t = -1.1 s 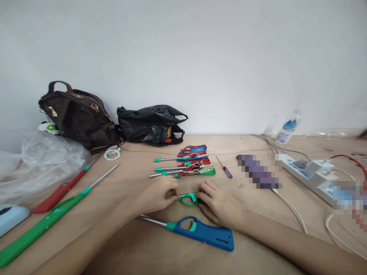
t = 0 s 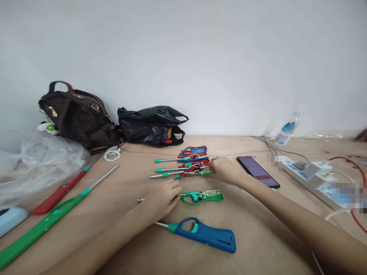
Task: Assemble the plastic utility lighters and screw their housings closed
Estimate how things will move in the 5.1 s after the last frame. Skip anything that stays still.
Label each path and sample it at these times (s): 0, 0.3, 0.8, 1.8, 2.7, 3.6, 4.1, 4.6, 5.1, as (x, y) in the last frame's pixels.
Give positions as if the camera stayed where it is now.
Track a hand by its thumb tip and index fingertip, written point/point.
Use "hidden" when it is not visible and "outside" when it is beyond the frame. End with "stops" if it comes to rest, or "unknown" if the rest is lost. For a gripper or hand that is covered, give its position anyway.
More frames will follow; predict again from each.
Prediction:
green utility lighter with short metal nozzle: (190, 198) (191, 198) (191, 197) (191, 198) (190, 198) (190, 197) (190, 197) (190, 198) (191, 188)
green housing cover half: (198, 173) (198, 172) (203, 166) (204, 186) (202, 192) (201, 195) (202, 194) (201, 196) (200, 188)
left hand: (176, 195)/(175, 202) (176, 195)/(175, 201) (175, 196)/(174, 201) (175, 196)/(175, 200) (175, 200)/(184, 183) (175, 197)/(180, 197) (178, 195)/(179, 200) (177, 194)/(181, 196) (177, 187)/(183, 190)
right hand: (213, 173)/(212, 173) (214, 170)/(212, 172) (214, 156)/(215, 160) (219, 185)/(209, 176) (210, 197)/(202, 188) (208, 201)/(199, 191) (206, 198)/(203, 193) (209, 202)/(204, 193) (212, 194)/(205, 190)

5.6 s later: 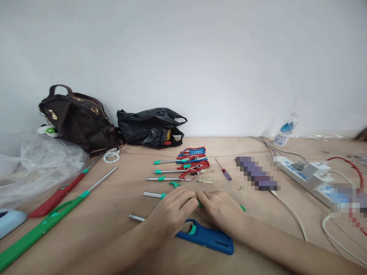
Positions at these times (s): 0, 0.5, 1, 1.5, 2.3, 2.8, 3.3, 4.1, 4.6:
green utility lighter with short metal nozzle: (200, 202) (204, 192) (197, 198) (193, 197) (185, 188) (179, 198) stops
left hand: (192, 202)/(196, 212) (173, 189)/(174, 186) (190, 194)/(183, 204) (186, 194)/(185, 201) (175, 189)/(178, 185) (194, 200)/(199, 202) (194, 200)/(200, 202) (195, 202)/(198, 205) (194, 201)/(198, 204)
right hand: (205, 203)/(200, 206) (210, 192)/(207, 194) (204, 195)/(202, 200) (200, 193)/(199, 199) (205, 192)/(208, 190) (222, 188)/(221, 191) (241, 186)/(240, 189) (208, 188)/(211, 192) (205, 192)/(208, 195)

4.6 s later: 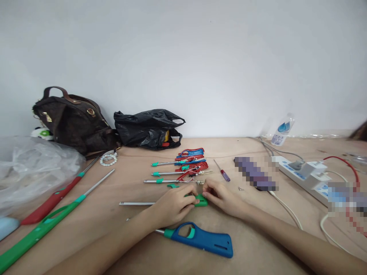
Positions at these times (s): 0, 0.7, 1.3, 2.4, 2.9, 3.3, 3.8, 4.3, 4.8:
small purple-handled screwdriver: (222, 171) (222, 171) (222, 171) (207, 181) stops
right hand: (204, 193)/(207, 197) (204, 196)/(206, 198) (223, 173)/(229, 171) (210, 173)/(207, 175) (203, 176)/(201, 173) (201, 172)/(200, 176) (206, 175)/(207, 178) (205, 176)/(209, 178) (201, 177)/(208, 177)

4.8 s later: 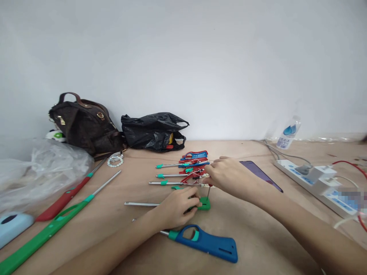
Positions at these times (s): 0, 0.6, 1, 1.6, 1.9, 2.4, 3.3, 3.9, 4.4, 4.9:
blue utility lighter: (196, 238) (185, 229) (182, 218) (184, 220) stops
left hand: (196, 209)/(198, 212) (205, 233)/(204, 209) (196, 224)/(204, 210) (197, 223)/(205, 211) (198, 223)/(205, 211) (198, 217)/(205, 211) (195, 208)/(201, 213) stops
right hand: (206, 179)/(212, 180) (206, 182)/(214, 182) (205, 179)/(210, 179) (207, 179)/(211, 178) (205, 179)/(213, 179) (205, 179)/(209, 179) (209, 174)/(205, 176) (212, 180)/(207, 183) (211, 179)/(206, 182) (209, 182)/(210, 183)

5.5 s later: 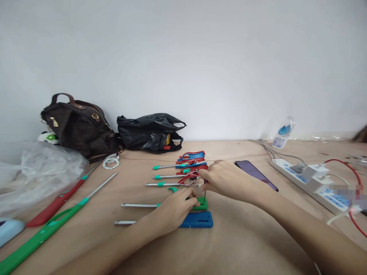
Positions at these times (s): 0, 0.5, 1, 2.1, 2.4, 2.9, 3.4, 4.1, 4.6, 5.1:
small purple-handled screwdriver: (205, 189) hidden (208, 191) (225, 158) (224, 178) (215, 169) stops
red housing half: (190, 176) (190, 176) (190, 176) (190, 176) (190, 176) (191, 174) (193, 176) (201, 161) (200, 187) (199, 194)
left hand: (193, 205)/(197, 212) (192, 204)/(197, 211) (192, 205)/(198, 212) (194, 205)/(197, 212) (192, 204)/(200, 209) (175, 180)/(180, 183) (171, 179)/(174, 183) (170, 178)/(175, 182) (171, 179)/(174, 183) (171, 184)/(174, 186)
right hand: (204, 184)/(208, 182) (211, 181)/(212, 182) (206, 182)/(211, 188) (226, 157)/(226, 158) (229, 179)/(222, 173) (207, 168)/(198, 168) (205, 168)/(203, 169) (217, 158)/(213, 161) (217, 183)/(211, 183) (209, 183)/(206, 186)

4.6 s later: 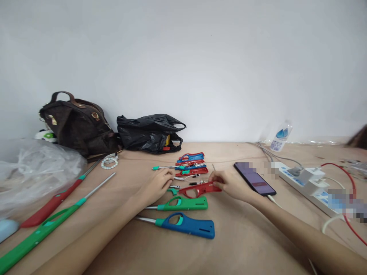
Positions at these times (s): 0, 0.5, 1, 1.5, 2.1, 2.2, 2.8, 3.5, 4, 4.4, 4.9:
red housing half: (201, 188) (198, 195) stops
lighter mechanism with metal tube and clear fuel tank: (178, 186) (179, 186) (182, 178) (182, 183) (181, 183) (182, 182) (183, 185) (183, 185) (181, 191) stops
left hand: (171, 180)/(174, 184) (170, 185)/(174, 187) (170, 176)/(175, 180) (173, 182)/(178, 187) (173, 182)/(177, 187) (174, 181)/(178, 187) (170, 186)/(178, 189) (175, 187)/(179, 188) (174, 193)/(172, 198) stops
right hand: (217, 184)/(211, 185) (209, 185)/(206, 188) (212, 180)/(211, 182) (218, 185)/(211, 188) (220, 192)/(210, 189) (220, 192)/(209, 189) (213, 192)/(210, 192) (214, 190)/(210, 191) (213, 190)/(209, 190) (213, 192)/(209, 193) (212, 193)/(209, 193)

